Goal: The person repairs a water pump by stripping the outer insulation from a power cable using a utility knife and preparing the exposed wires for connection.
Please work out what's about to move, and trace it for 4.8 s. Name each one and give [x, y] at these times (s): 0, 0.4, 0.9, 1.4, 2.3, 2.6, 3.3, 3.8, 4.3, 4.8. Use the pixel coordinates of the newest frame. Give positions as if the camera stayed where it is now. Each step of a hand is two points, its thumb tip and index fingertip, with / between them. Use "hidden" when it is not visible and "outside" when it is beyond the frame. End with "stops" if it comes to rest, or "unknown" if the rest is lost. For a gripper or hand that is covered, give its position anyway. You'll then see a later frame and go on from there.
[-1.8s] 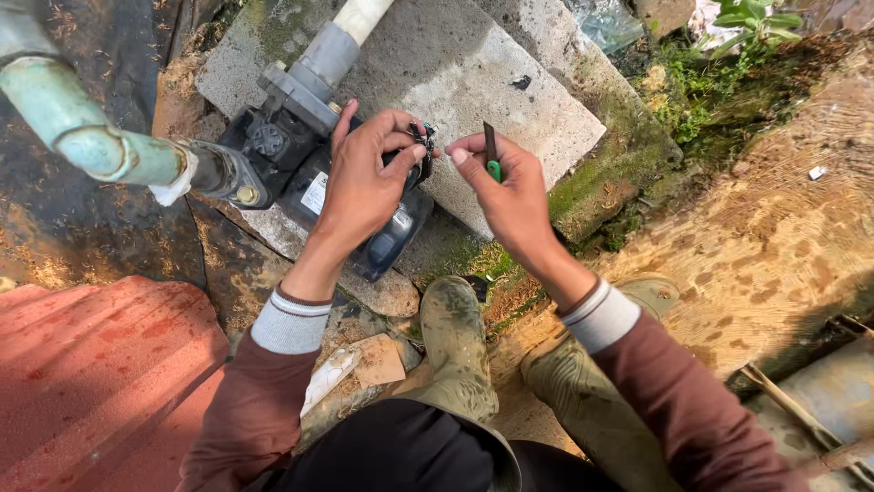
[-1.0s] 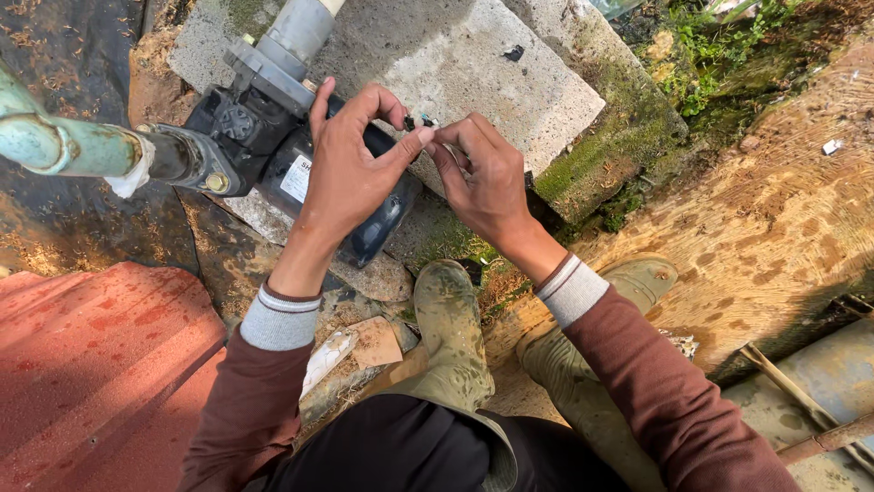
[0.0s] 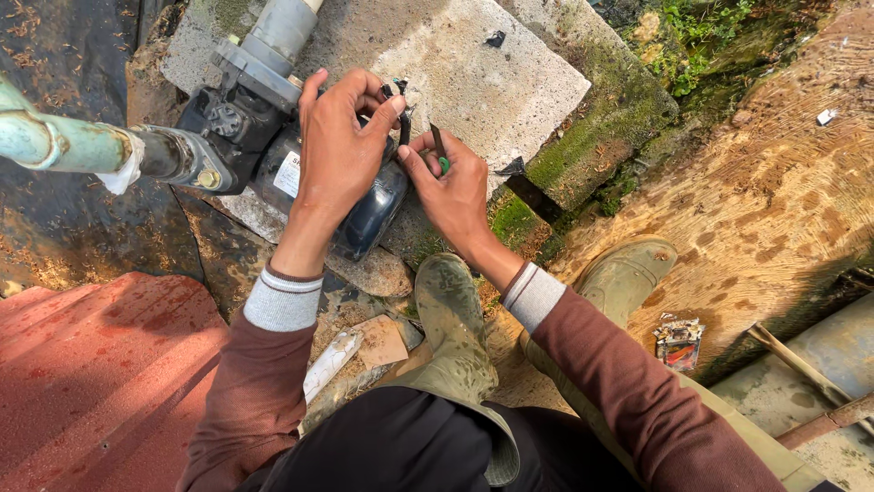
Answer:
green-handled utility knife: [442, 159] [437, 158] [440, 161] [446, 159] [435, 151] [439, 160] [471, 150] [495, 132] [497, 124] [468, 126]
black power cable: [402, 112] [407, 114] [400, 114] [408, 104] [397, 100] [400, 98] [404, 98] [420, 108] [417, 101] [417, 102]
left hand: [403, 100]/[387, 109] [407, 103]/[386, 114] [400, 111]/[393, 96] [411, 115]/[395, 116] [405, 113]/[396, 112] [408, 113]/[393, 116] [403, 119]/[400, 90] [398, 144]/[396, 133] [393, 126]/[385, 117] [398, 133]/[390, 119]
right hand: [402, 152]/[412, 153] [405, 146]/[410, 158] [403, 155]/[415, 168] [410, 152]/[418, 165] [399, 137]/[407, 143] [403, 143]/[412, 150] [430, 133]/[458, 119] [450, 109]/[457, 124] [435, 121]/[457, 99] [407, 116]/[419, 98]

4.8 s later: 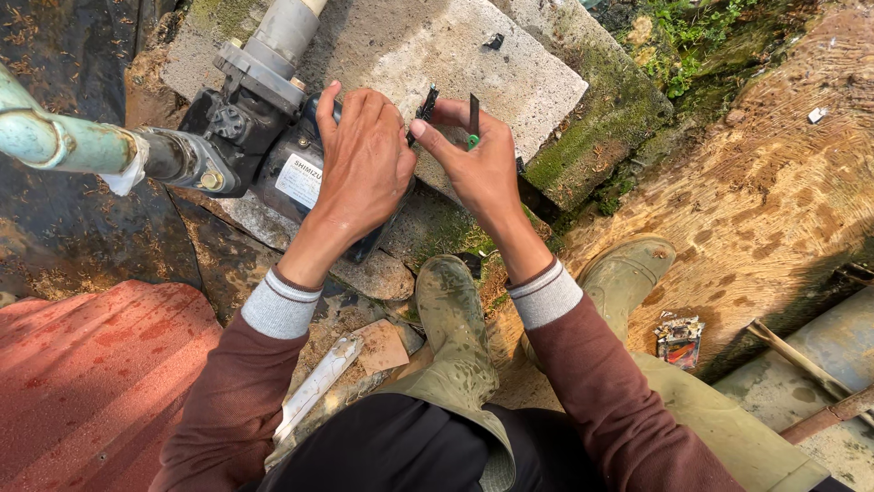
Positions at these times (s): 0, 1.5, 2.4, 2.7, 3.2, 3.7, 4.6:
green-handled utility knife: [474, 135] [466, 150] [471, 148] [451, 138] [413, 119] [423, 130] [411, 107]
black power cable: [423, 112] [421, 126] [418, 114] [401, 126] [391, 135] [395, 143] [410, 152]
left hand: [405, 143]/[397, 130] [386, 134]/[385, 138] [384, 117]/[387, 119] [381, 123]/[383, 125] [373, 132]/[365, 109] [386, 148]/[368, 134] [381, 165]/[375, 162]
right hand: [414, 126]/[426, 109] [422, 124]/[433, 123] [423, 128]/[440, 119] [405, 126]/[410, 111] [394, 126]/[406, 120] [403, 125]/[418, 124] [407, 137]/[422, 136]

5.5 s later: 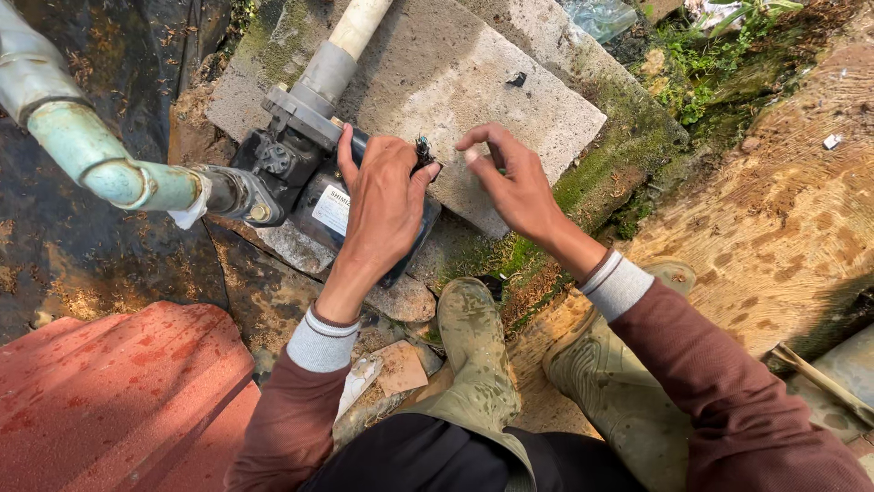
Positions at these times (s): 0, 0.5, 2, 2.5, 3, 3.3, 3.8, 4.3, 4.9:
green-handled utility knife: [497, 159] [470, 177] [577, 195] [593, 165] [659, 128] [648, 124] [649, 135] [659, 122] hidden
black power cable: [423, 153] [448, 156] [437, 139] [443, 144] [447, 147] [449, 144] [448, 144] stops
crumpled black tape scrap: hidden hidden [523, 197] [541, 172] [548, 181] stops
small black-and-white insulation scrap: hidden hidden hidden hidden [585, 130] [588, 113] [596, 114] [600, 120] [603, 120]
left hand: [437, 166]/[418, 176] [435, 191]/[430, 166] [435, 171]/[429, 163] [432, 169]/[431, 165] [436, 169]/[436, 165] [438, 169]/[435, 167] [437, 166]/[433, 164] [434, 164]/[434, 163] [431, 163]/[431, 179]
right hand: [465, 152]/[460, 149] [444, 180]/[458, 183] [535, 204]/[574, 224] [552, 182]/[603, 202] [594, 137]/[596, 120] [593, 121]/[591, 112] [598, 121]/[602, 111] [610, 131]/[604, 123] [439, 191]/[448, 178]

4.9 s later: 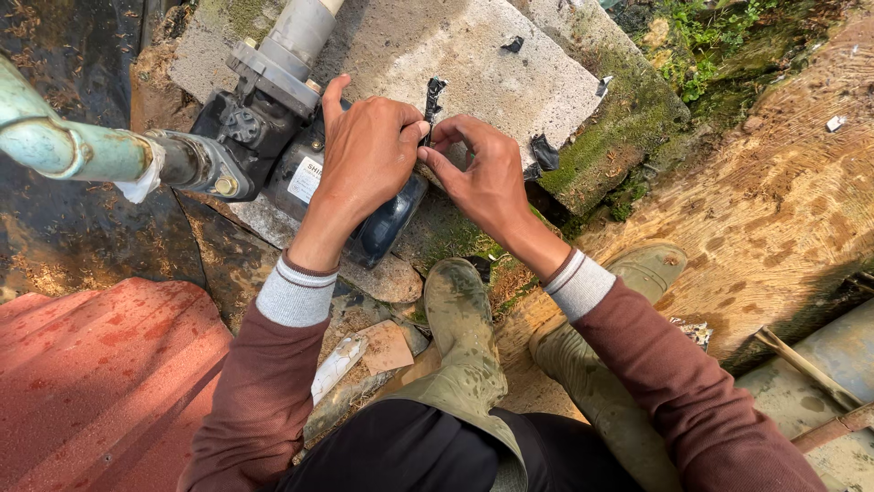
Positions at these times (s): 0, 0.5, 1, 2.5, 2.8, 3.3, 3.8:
green-handled utility knife: hidden hidden [469, 150] [437, 138] [442, 137] hidden hidden
black power cable: [432, 107] [435, 106] [434, 110] [441, 182] [440, 177] [416, 173] [438, 162]
left hand: [419, 124]/[419, 143] [423, 123]/[421, 138] [424, 131]/[427, 103] [430, 194]/[429, 184] [404, 178]/[399, 157] [404, 175]/[412, 163] [421, 176]/[413, 158]
right hand: [427, 156]/[437, 143] [432, 149]/[438, 148] [441, 140]/[447, 155] [416, 156]/[437, 175] [414, 163]/[447, 171] [445, 183]/[430, 173] [571, 159]/[570, 142]

